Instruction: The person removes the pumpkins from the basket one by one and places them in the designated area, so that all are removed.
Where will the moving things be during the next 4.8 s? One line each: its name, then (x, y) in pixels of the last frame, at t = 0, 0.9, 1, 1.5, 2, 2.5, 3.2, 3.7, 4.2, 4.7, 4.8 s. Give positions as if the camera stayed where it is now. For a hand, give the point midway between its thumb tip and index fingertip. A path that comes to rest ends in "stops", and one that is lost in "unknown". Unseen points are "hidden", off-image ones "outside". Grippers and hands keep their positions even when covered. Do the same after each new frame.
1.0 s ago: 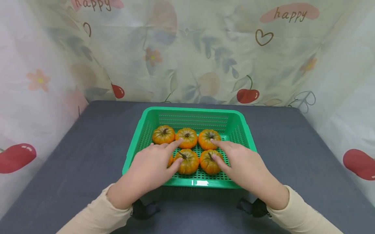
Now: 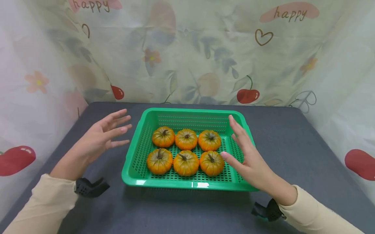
small orange pumpkin: (212, 163) (212, 163) (212, 163) (212, 163) (212, 164) (212, 164) (215, 159) (224, 147) (249, 121) (267, 118) (268, 120)
left hand: (130, 118) (140, 132) stops
right hand: (224, 135) (209, 151) (208, 153) (207, 158) (206, 160) (206, 161) (209, 156) (218, 144) (245, 116) (264, 113) (265, 115)

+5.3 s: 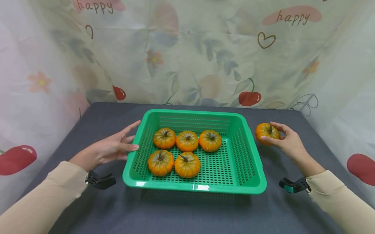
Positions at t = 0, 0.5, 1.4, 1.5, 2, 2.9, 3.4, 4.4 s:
small orange pumpkin: (267, 134) (264, 139) stops
right hand: (264, 128) (260, 133) (259, 134) (259, 134) (259, 134) (271, 107) (247, 101) (187, 145)

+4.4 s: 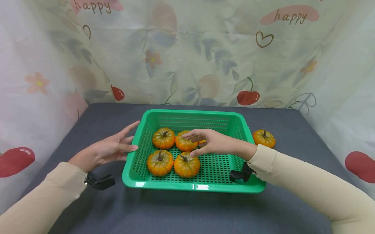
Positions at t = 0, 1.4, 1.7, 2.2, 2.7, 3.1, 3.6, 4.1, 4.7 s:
small orange pumpkin: (187, 165) (186, 165) (187, 166) (193, 157) (204, 141) (221, 128) (249, 118) (272, 116) (282, 124)
right hand: (186, 145) (185, 163) (185, 163) (192, 155) (203, 139) (220, 125) (247, 115) (269, 114) (279, 122)

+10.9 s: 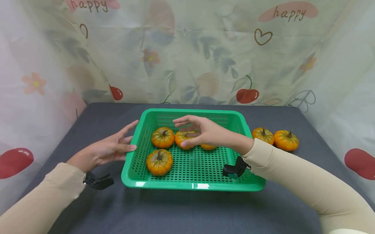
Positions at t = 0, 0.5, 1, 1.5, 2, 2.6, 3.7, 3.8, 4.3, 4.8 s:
small orange pumpkin: (159, 162) (159, 162) (159, 162) (157, 164) (159, 165) (172, 148) (239, 114) (245, 112) (279, 111) (304, 114)
right hand: (178, 133) (168, 149) (161, 155) (157, 161) (158, 161) (171, 144) (238, 111) (244, 109) (278, 108) (301, 111)

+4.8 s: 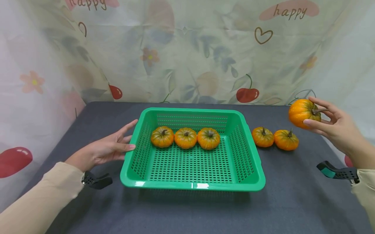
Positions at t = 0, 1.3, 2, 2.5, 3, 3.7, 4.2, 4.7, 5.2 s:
small orange pumpkin: (304, 114) (311, 136) (309, 140) stops
right hand: (301, 111) (306, 128) (303, 133) (304, 134) (304, 134) (305, 134) (309, 122) (300, 100) (269, 95)

